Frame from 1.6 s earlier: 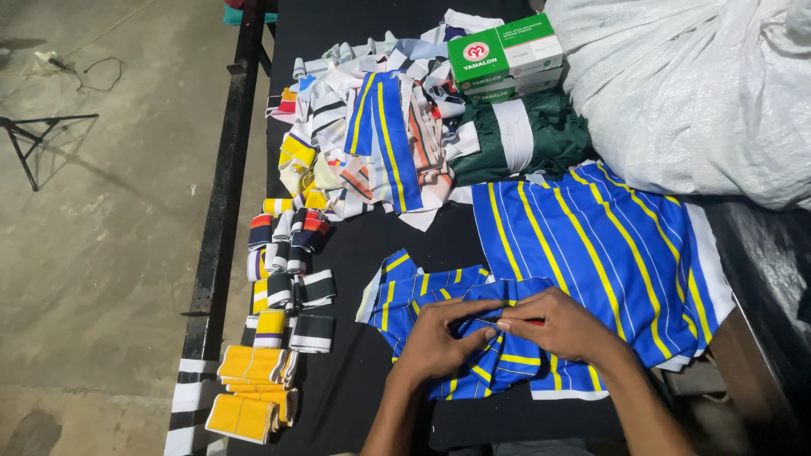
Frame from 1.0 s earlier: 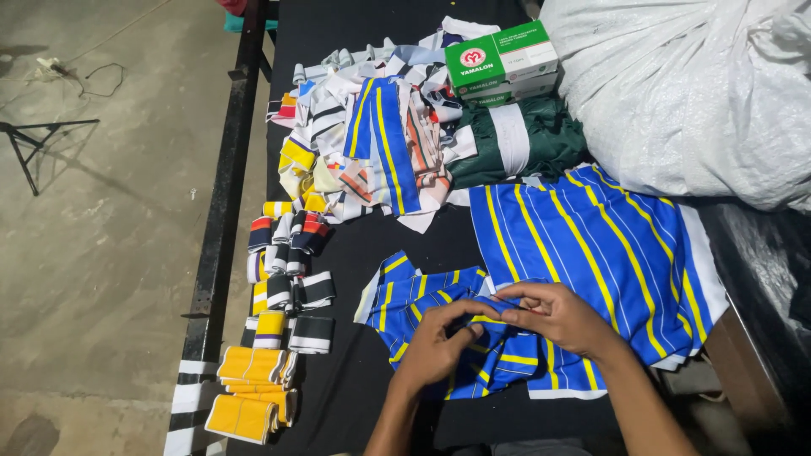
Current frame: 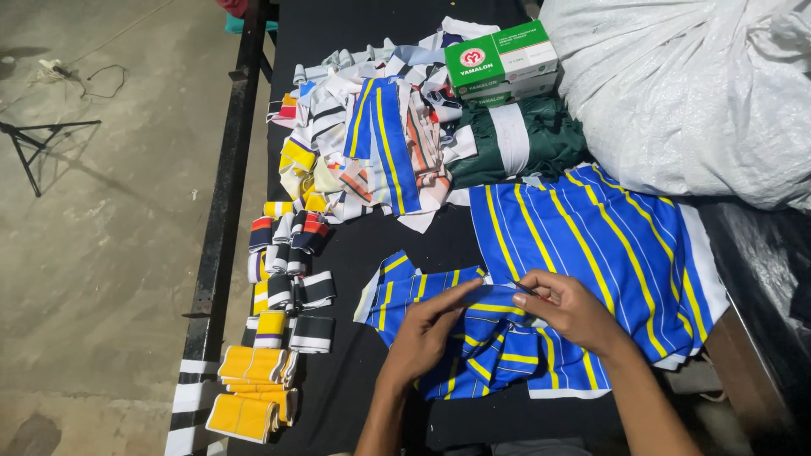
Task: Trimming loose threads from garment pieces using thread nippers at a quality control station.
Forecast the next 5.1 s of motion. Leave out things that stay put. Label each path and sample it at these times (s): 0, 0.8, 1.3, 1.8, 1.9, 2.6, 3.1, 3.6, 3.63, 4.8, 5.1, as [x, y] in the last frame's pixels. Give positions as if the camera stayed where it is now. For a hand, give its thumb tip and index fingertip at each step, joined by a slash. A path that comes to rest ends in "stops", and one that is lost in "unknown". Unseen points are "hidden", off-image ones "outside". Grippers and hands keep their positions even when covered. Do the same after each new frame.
red and green thread nippers: [541, 294] [529, 306] [517, 313] stops
left hand: [460, 309]/[479, 282] [480, 321]/[484, 313] [478, 319]/[481, 299] [478, 317]/[483, 298] [480, 320]/[484, 299] [482, 321]/[486, 304] [483, 322]/[486, 305] [481, 321]/[486, 303] [482, 322]/[486, 303] [487, 322]/[491, 303] [488, 324]/[493, 305]
right hand: [515, 299]/[513, 304] [514, 314]/[497, 301] [509, 324]/[501, 321] stops

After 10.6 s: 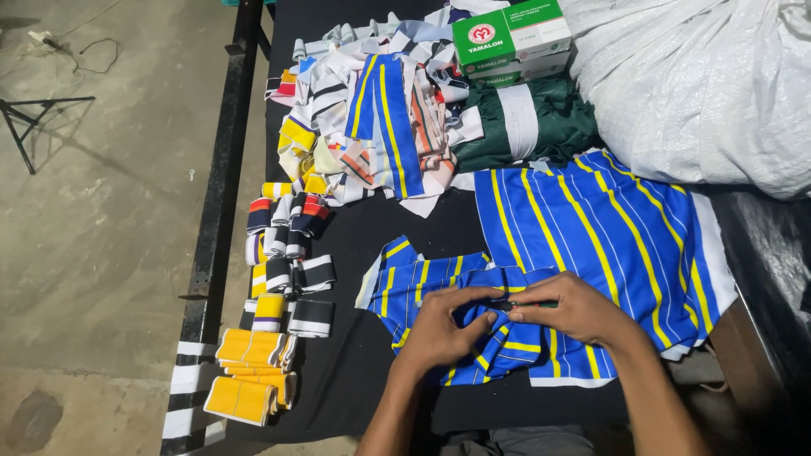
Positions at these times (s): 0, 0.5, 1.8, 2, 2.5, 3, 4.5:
red and green thread nippers: [522, 305] [523, 305] [525, 304] [525, 305] [532, 295] [535, 295] [521, 277]
left hand: [491, 315]/[505, 291] [490, 316]/[503, 290] [489, 317]/[504, 290] [488, 316]/[503, 289] [466, 310]/[475, 258] [486, 315]/[484, 258] [456, 298]/[473, 284]
right hand: [516, 315]/[498, 305] [518, 312]/[499, 302] [518, 315]/[503, 311] [515, 317]/[505, 318] [516, 302]/[500, 294] [504, 315]/[500, 288] [510, 283]/[497, 269]

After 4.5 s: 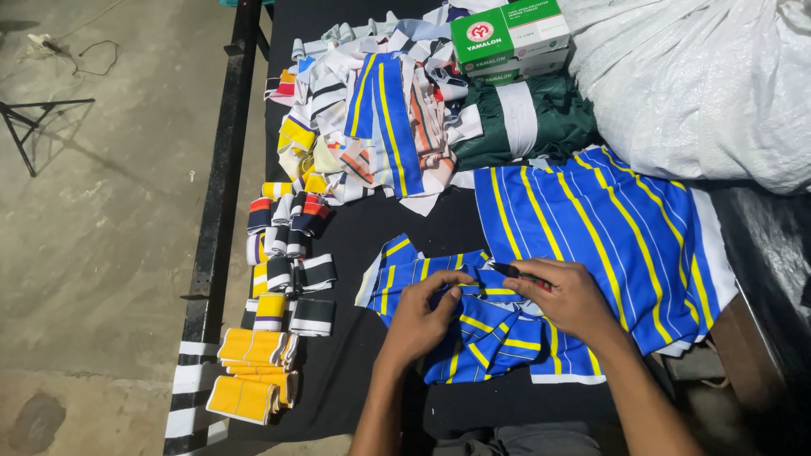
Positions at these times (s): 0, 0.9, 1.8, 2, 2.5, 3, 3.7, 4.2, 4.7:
red and green thread nippers: [521, 276] [501, 290] [498, 297] [493, 302] [487, 297] [491, 291] [491, 308] stops
left hand: [457, 297]/[473, 283] [476, 289]/[474, 280] [491, 292]/[487, 294] [486, 290]/[485, 301] [482, 284]/[483, 287] [450, 267]/[451, 263] [474, 285]/[477, 282] [483, 295]/[486, 293] [479, 293]/[477, 301]
right hand: [510, 282]/[497, 268] [510, 288]/[488, 271] [501, 292]/[508, 302] [496, 293]/[500, 302] [486, 283]/[486, 293] [525, 254]/[522, 266] [509, 276]/[513, 294] [491, 288]/[501, 306] [490, 287]/[497, 308]

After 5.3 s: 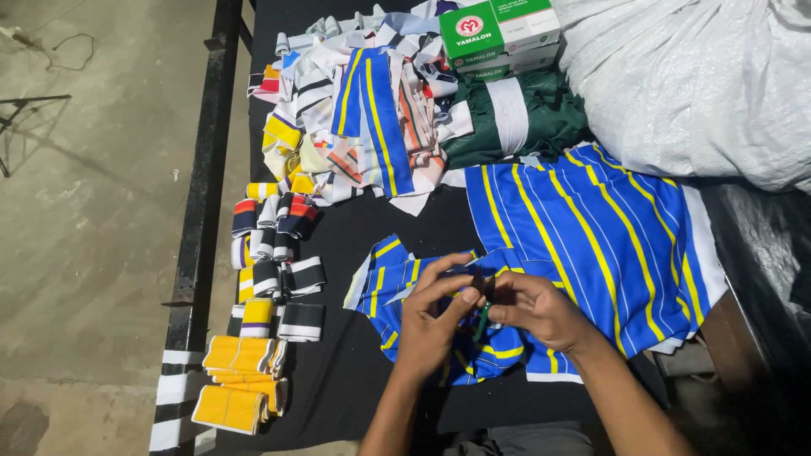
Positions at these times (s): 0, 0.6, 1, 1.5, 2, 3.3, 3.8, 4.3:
red and green thread nippers: [483, 312] [517, 288] [505, 287] [550, 281] [569, 259] [515, 296] stops
left hand: [475, 289]/[482, 288] [454, 286]/[453, 285] [452, 286]/[454, 278] [453, 302]/[434, 303] [437, 299]/[462, 298] [475, 295]/[479, 282] [486, 300]/[485, 279] [488, 303]/[487, 280]
right hand: [490, 313]/[489, 304] [486, 289]/[482, 267] [481, 291]/[474, 278] [517, 278]/[504, 276] [551, 259]/[531, 242] [496, 304]/[484, 292] stops

